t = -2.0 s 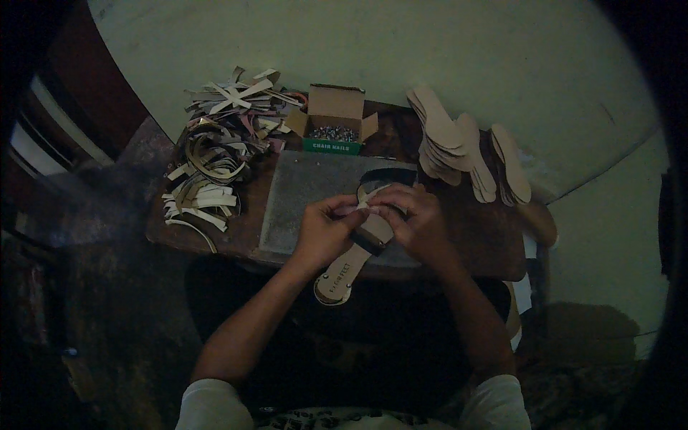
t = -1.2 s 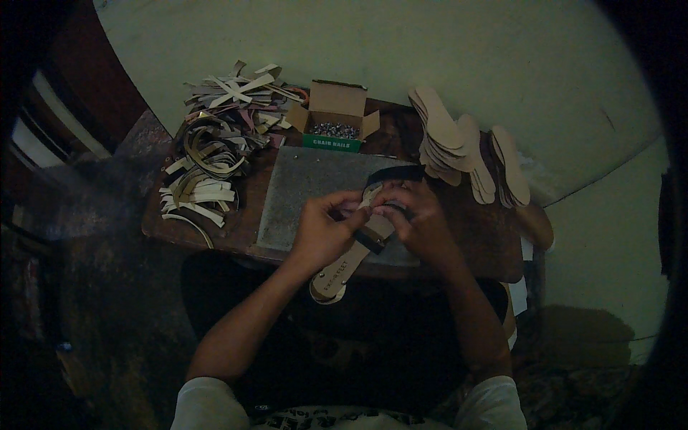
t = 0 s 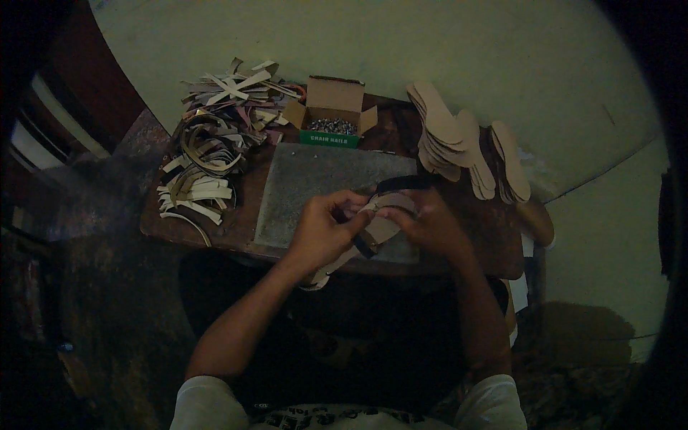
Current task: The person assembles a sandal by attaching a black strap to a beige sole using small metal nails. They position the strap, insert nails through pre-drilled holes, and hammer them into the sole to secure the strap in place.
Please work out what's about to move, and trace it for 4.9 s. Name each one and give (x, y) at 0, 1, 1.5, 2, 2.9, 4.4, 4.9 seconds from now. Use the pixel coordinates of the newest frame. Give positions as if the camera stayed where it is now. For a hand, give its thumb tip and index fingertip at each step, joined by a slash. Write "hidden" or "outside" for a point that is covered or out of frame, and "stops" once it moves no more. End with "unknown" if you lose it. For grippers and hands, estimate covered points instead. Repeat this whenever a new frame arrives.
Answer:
beige sandal sole: (363, 239) (362, 240) (361, 242) (359, 242) (353, 247) (328, 221) (340, 234)
black strap: (402, 183) (398, 194) (396, 199) (395, 192) (394, 197) (307, 125) (358, 149)
left hand: (372, 215)/(368, 208) (366, 218)/(364, 209) (365, 218)/(362, 209) (366, 215)/(362, 209) (366, 218)/(362, 212) (324, 172)/(322, 172) (347, 191)/(345, 190)
right hand: (383, 215)/(388, 198) (376, 214)/(383, 196) (373, 212)/(375, 204) (373, 211)/(380, 198) (369, 207)/(374, 201) (380, 192)/(382, 185) (405, 169)/(399, 167)

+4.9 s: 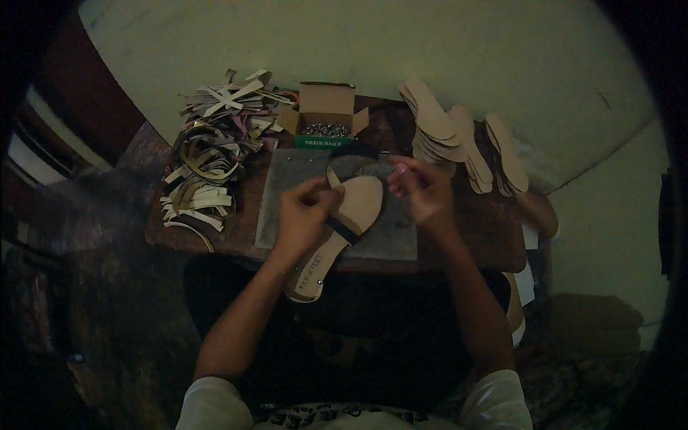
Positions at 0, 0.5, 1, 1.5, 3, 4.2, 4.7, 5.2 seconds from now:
beige sandal sole: (337, 234) (340, 232) (341, 237) (337, 227) (362, 247) (384, 241) (386, 237) (378, 242)
black strap: (349, 150) (354, 170) (363, 180) (347, 177) (344, 190) (351, 212) (354, 211) (343, 208)
left hand: (341, 192)/(339, 191) (338, 191)/(335, 186) (343, 195)/(339, 184) (329, 183)/(322, 174) (340, 195)/(341, 192) (344, 194)/(351, 202) (348, 197)/(353, 196) (342, 195)/(348, 192)
right hand: (397, 167)/(390, 165) (393, 176)/(384, 175) (385, 180)/(376, 176) (378, 185)/(370, 184) (372, 195)/(382, 187) (378, 193)/(374, 181) (376, 191)/(373, 184) (371, 194)/(368, 189)

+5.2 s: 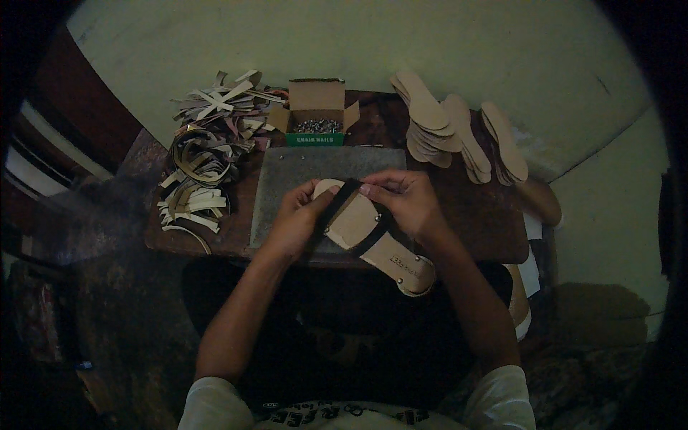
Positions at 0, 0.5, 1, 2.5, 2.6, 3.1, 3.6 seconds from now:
left hand: (335, 191)/(342, 188) (338, 199)/(337, 201) (339, 193)/(338, 198) (337, 193)/(338, 196) (339, 197)/(338, 197) (335, 197)/(329, 198) (332, 192)/(331, 190)

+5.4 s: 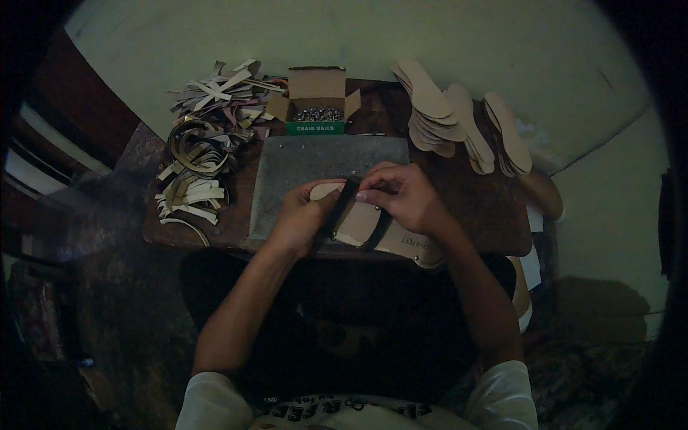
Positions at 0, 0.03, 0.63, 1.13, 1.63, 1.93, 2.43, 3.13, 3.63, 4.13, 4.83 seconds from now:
beige sandal sole: (376, 227) (376, 227) (374, 223) (374, 222) (375, 223) (378, 223) (389, 213) (392, 207) (384, 201) (368, 203) (344, 207)
black strap: (341, 206) (341, 206) (348, 208) (352, 209) (352, 207) (350, 208) (367, 192) (372, 185) (372, 167) (365, 163) (349, 164)
left hand: (341, 188)/(346, 186) (342, 188)/(347, 186) (346, 191)/(347, 183) (350, 194)/(350, 186) (351, 190)/(352, 187) (350, 187)/(351, 185) (352, 183)/(349, 179) (349, 185)/(346, 186) (343, 181)/(345, 176) (341, 179)/(336, 165) (327, 174)/(323, 162)
right hand: (361, 198)/(362, 193) (361, 198)/(362, 193) (363, 194)/(358, 183) (366, 192)/(360, 183) (361, 192)/(358, 180) (363, 194)/(359, 184) (378, 176)/(373, 165) (385, 171)/(379, 159) (392, 161)/(387, 153) (385, 165)/(386, 157) (367, 175)/(369, 163)

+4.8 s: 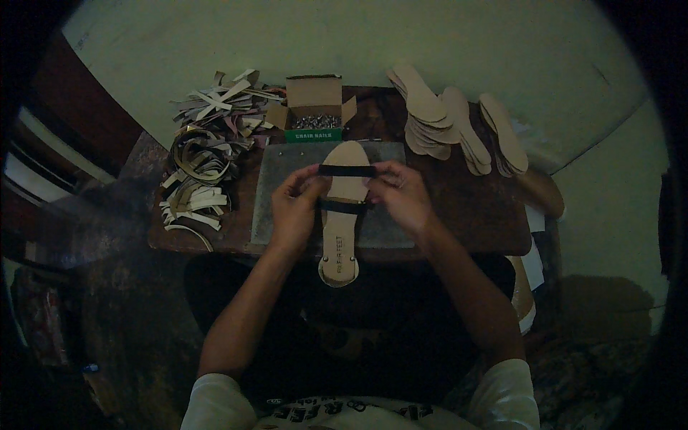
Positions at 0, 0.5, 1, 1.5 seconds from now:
beige sandal sole: (343, 212) (330, 200) (347, 195) (332, 166)
black strap: (346, 170) (318, 153) (328, 151) (295, 143)
left hand: (325, 180)/(322, 169) (304, 170)/(295, 164) (318, 171)/(306, 165) (298, 165)/(279, 162)
right hand: (364, 180)/(367, 168) (351, 202)/(350, 178) (363, 185)/(364, 171) (377, 178)/(378, 159)

